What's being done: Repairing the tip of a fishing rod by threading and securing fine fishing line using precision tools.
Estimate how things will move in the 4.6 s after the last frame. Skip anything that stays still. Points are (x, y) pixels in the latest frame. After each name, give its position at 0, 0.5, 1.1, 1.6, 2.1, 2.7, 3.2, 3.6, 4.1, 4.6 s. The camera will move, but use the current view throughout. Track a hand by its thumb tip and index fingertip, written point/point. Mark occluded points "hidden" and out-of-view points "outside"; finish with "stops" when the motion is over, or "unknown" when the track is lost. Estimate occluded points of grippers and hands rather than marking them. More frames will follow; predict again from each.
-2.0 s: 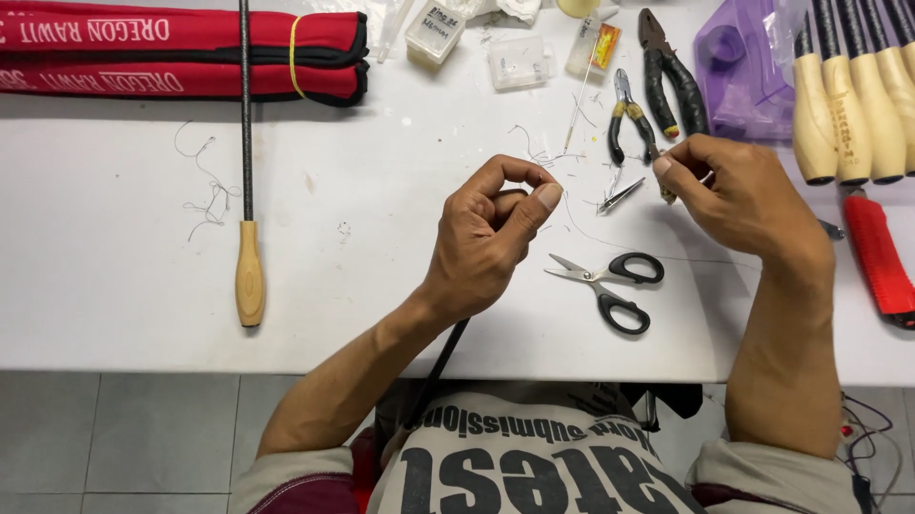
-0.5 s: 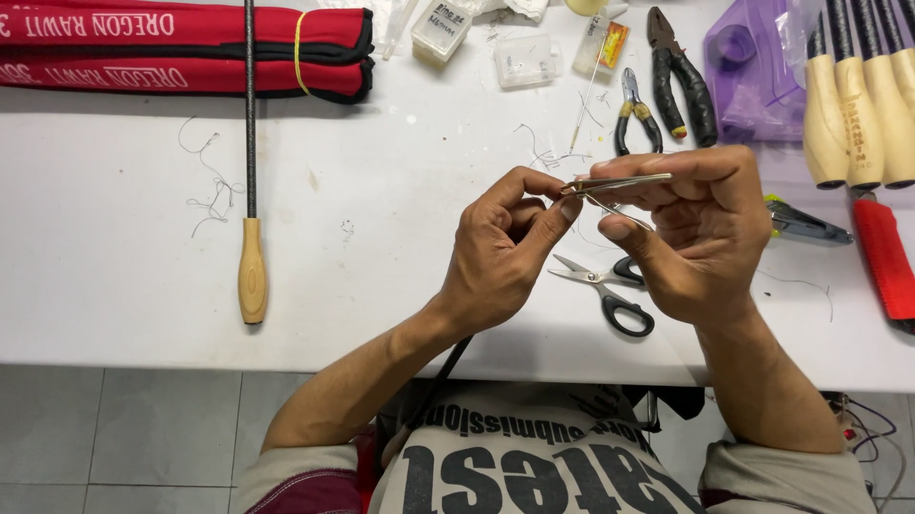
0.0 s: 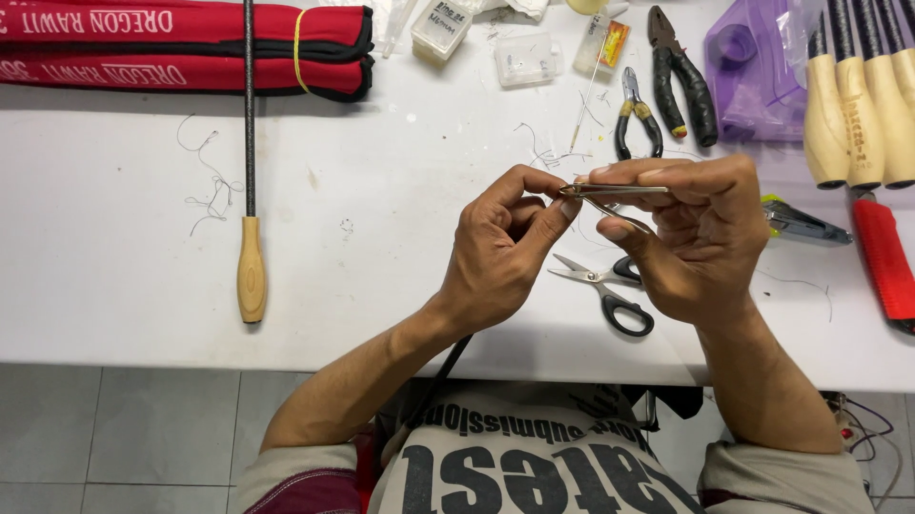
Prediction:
thin black fishing rod: (460, 347) (462, 345) (465, 339) (465, 332) (472, 328) (474, 326) (474, 326) (476, 329) (475, 336) (472, 337)
gold nail clipper: (612, 194) (640, 173) (687, 188) stops
fine fishing line: (589, 240) (597, 243) (675, 259) (592, 199) (587, 197) (595, 196) stops
left hand: (573, 203)/(570, 210) (573, 203)/(569, 212) (571, 203)/(567, 209) (563, 200)/(566, 190) (550, 205)/(547, 193) (558, 203)/(557, 200) (556, 203)/(558, 198) (556, 202)/(571, 202) (556, 202)/(583, 208) (566, 211)/(572, 193)
right hand: (609, 228)/(663, 188) (635, 205)/(697, 176) (644, 199)/(658, 141) (609, 203)/(594, 185) (607, 201)/(602, 200) (613, 198)/(610, 199) (614, 198)/(611, 201) (614, 197)/(611, 201) (612, 200)/(609, 204) (608, 203)/(605, 204)

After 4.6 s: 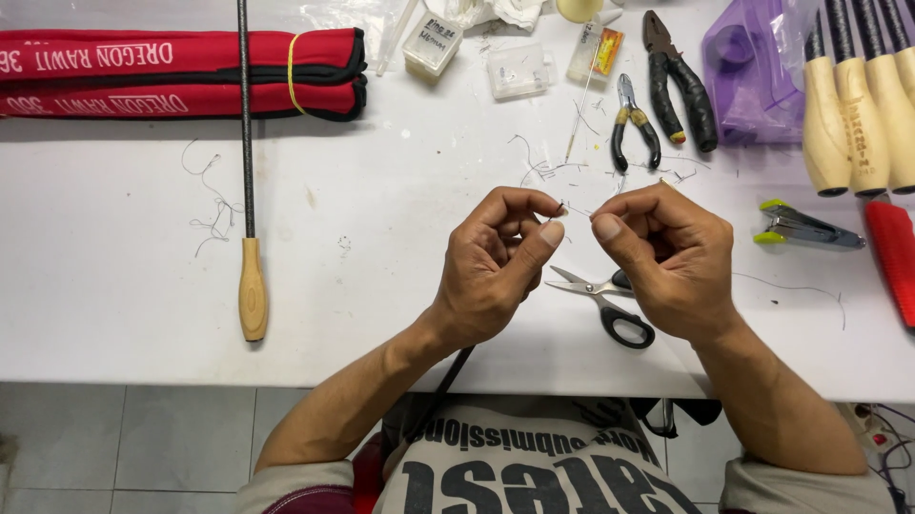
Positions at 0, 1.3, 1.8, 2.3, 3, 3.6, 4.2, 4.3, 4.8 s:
thin black fishing rod: (463, 356) (449, 378) (452, 372) (455, 354) stops
fine fishing line: (585, 213) (573, 239) (581, 231) (587, 225) (593, 218) stops
left hand: (554, 228)/(560, 208) (561, 237)/(570, 229) (553, 228)/(560, 222) (536, 223)/(548, 218) (533, 221)/(549, 219) (524, 219)/(548, 216) (529, 222)/(543, 215) (530, 224)/(539, 209) (530, 223)/(542, 224)
right hand: (598, 217)/(597, 217) (587, 261)/(579, 251) (599, 247)/(592, 240) (607, 237)/(610, 235) (618, 229)/(621, 223) stops

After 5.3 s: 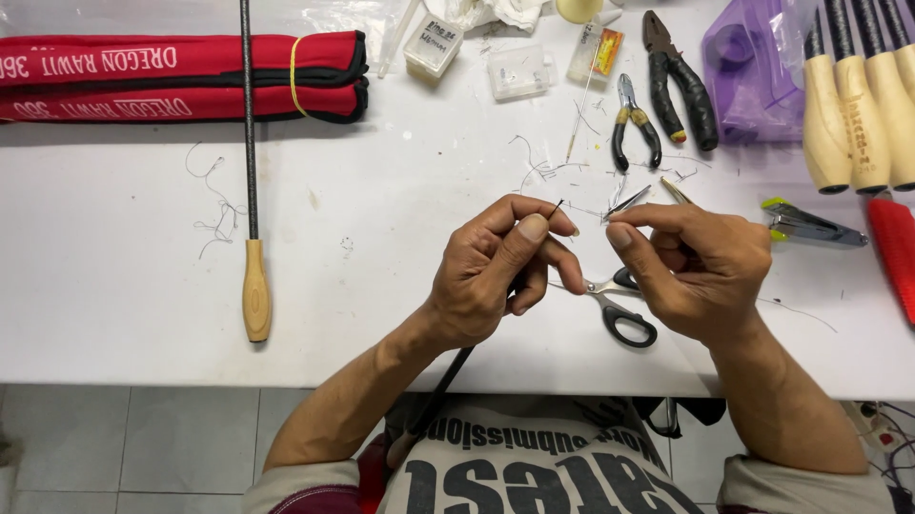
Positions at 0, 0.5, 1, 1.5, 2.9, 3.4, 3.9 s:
left hand: (535, 222)/(566, 234) (541, 223)/(552, 213) (537, 223)/(553, 226) (543, 226)/(572, 241) (550, 234)/(571, 247) (550, 229)/(580, 246) (549, 234)/(572, 256)
right hand: (616, 224)/(622, 222) (613, 226)/(619, 222) (611, 226)/(617, 221) (609, 229)/(614, 222) (601, 231)/(607, 223) stops

